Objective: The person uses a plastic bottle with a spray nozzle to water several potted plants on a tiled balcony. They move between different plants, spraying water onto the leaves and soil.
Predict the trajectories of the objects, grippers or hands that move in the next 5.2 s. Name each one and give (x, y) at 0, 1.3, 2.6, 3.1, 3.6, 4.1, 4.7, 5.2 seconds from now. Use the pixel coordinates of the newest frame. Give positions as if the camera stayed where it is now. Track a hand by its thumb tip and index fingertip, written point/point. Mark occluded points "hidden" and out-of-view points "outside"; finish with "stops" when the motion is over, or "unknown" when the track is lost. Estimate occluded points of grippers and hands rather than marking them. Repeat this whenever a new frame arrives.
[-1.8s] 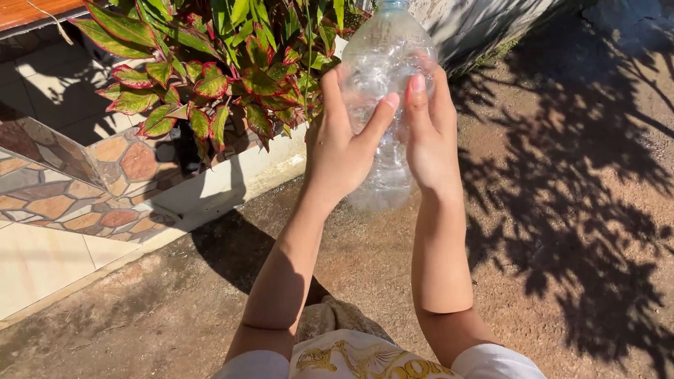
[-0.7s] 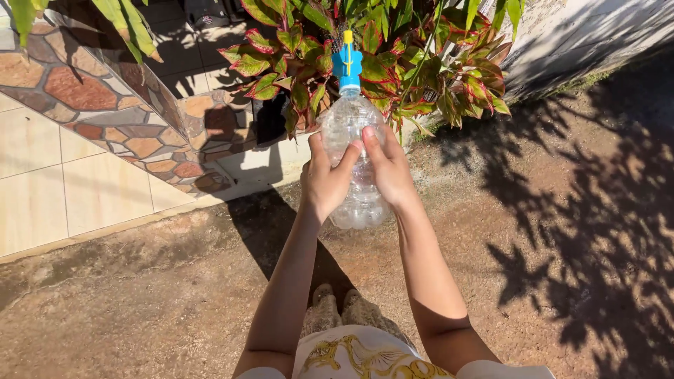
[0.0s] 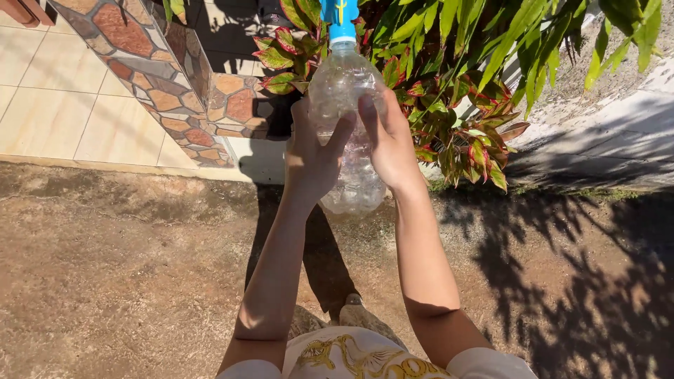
clear plastic bottle with blue spray nozzle: (349, 118) (267, 87) (232, 94) (238, 63) (287, 181) (301, 93) (306, 56) (259, 172)
left hand: (345, 133)/(346, 119) (273, 82)/(214, 74) (233, 92)/(180, 85) (235, 61)/(187, 52) (265, 155)/(266, 177) (310, 87)/(270, 85) (309, 53)/(271, 42) (252, 149)/(228, 168)
right hand: (365, 87)/(367, 74) (284, 58)/(274, 52) (243, 67)/(261, 45) (252, 35)/(255, 12) (292, 147)/(299, 154) (310, 71)/(328, 66) (321, 30)/(310, 30) (257, 135)/(265, 146)

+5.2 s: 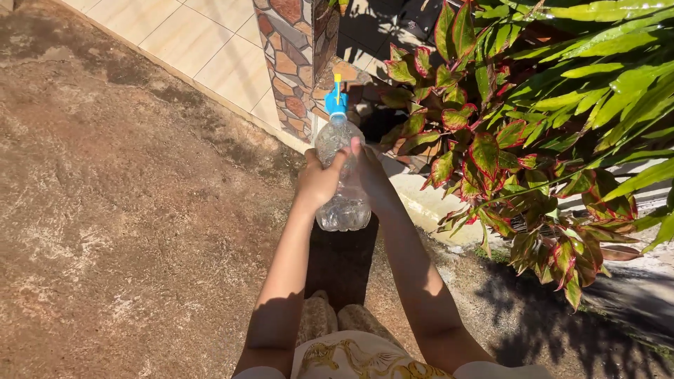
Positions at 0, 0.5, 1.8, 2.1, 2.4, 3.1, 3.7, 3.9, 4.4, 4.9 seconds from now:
clear plastic bottle with blue spray nozzle: (341, 168) (327, 91) (414, 212) (463, 213) (520, 224) (486, 274) (538, 269) (565, 267) (475, 303) (543, 320)
left hand: (348, 147)/(317, 152) (330, 86)/(290, 63) (438, 204)/(397, 192) (488, 205)/(447, 184) (540, 229)/(492, 194) (518, 275)/(470, 253) (561, 271)/(518, 240) (586, 275)/(541, 242) (510, 294)/(456, 271) (568, 320)/(528, 284)
right hand: (357, 136)/(357, 146) (341, 71)/(374, 63) (437, 195)/(431, 194) (497, 195)/(487, 191) (563, 223)/(544, 216) (504, 261)/(495, 268) (580, 266)/(566, 257) (607, 272)/(593, 258) (514, 288)/(490, 291) (593, 317)/(573, 316)

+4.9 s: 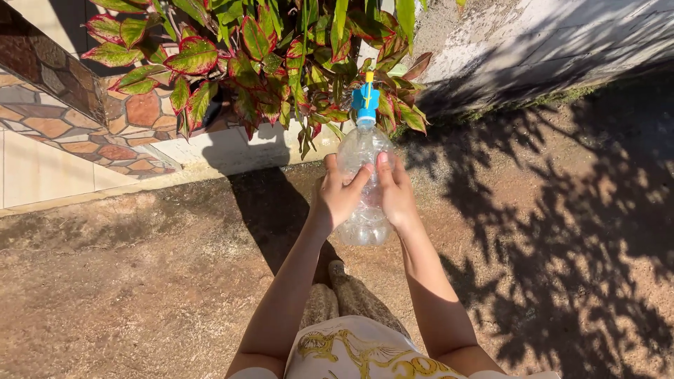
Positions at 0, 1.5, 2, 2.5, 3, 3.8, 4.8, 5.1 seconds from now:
clear plastic bottle with blue spray nozzle: (365, 178) (380, 94) (347, 104) (339, 90) (321, 202) (275, 134) (309, 236) (308, 228)
left hand: (371, 165)/(342, 158) (383, 104)/(332, 66) (355, 102)/(310, 91) (343, 80)/(296, 64) (331, 178)/(297, 191) (270, 145)/(250, 101) (311, 215)/(281, 222) (311, 209)/(284, 216)
right hand: (381, 149)/(392, 154) (395, 90)/(397, 75) (359, 78)/(362, 77) (364, 59)/(357, 50) (326, 171)/(333, 184) (287, 134)/(297, 91) (329, 202)/(326, 213) (328, 195)/(328, 208)

